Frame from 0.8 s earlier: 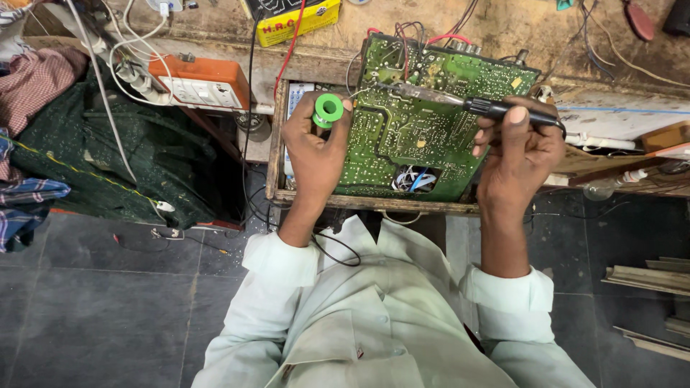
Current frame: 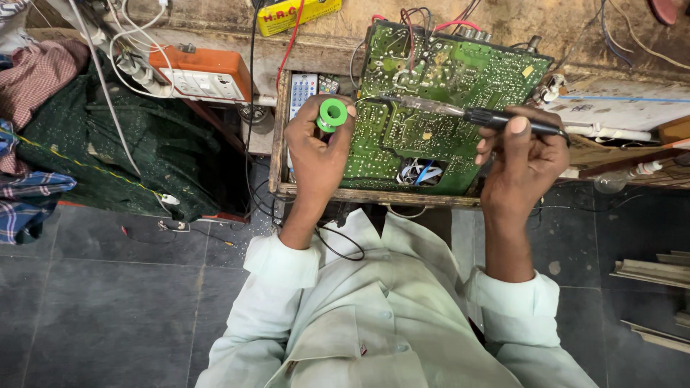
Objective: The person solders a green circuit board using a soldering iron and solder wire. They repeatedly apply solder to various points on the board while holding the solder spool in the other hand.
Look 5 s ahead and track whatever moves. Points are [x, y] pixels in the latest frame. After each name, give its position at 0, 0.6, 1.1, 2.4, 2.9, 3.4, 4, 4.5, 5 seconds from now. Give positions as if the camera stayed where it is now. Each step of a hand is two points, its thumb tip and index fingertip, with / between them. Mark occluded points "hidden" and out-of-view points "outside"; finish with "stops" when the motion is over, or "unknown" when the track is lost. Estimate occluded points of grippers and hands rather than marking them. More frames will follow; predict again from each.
green solder wire spool: [332, 114] [331, 115] [332, 114] [331, 113] [357, 96] [351, 90] [337, 106] [345, 88] [354, 81]
black-handled soldering iron: [474, 115] [472, 119] [470, 119] [476, 116] [476, 115] [476, 114] [477, 113] [509, 105] [502, 91]
left hand: [349, 112]/[348, 107] [350, 111]/[346, 108] [350, 112]/[349, 108] [355, 114]/[352, 102] [377, 105]/[356, 73] [368, 107]/[341, 75] [357, 100]/[353, 98] [366, 85]/[362, 84] [374, 79]/[370, 77]

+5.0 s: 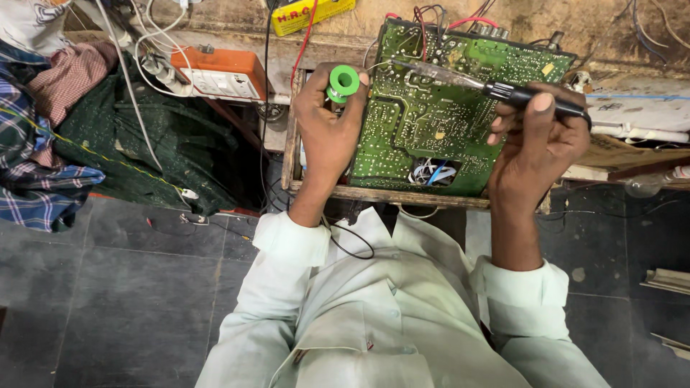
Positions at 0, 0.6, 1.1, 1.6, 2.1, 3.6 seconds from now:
black-handled soldering iron: [492, 91] [418, 62] hidden hidden hidden [632, 89]
left hand: [363, 81]/[359, 79] [367, 79]/[361, 82] [366, 88]/[357, 86] [367, 95]/[340, 100] [367, 95]/[341, 100] unknown
right hand: [546, 99]/[533, 96] [563, 65]/[551, 71] [566, 96]/[554, 102] [563, 127]/[550, 132] [555, 123]/[539, 131] [672, 131]/[647, 124]

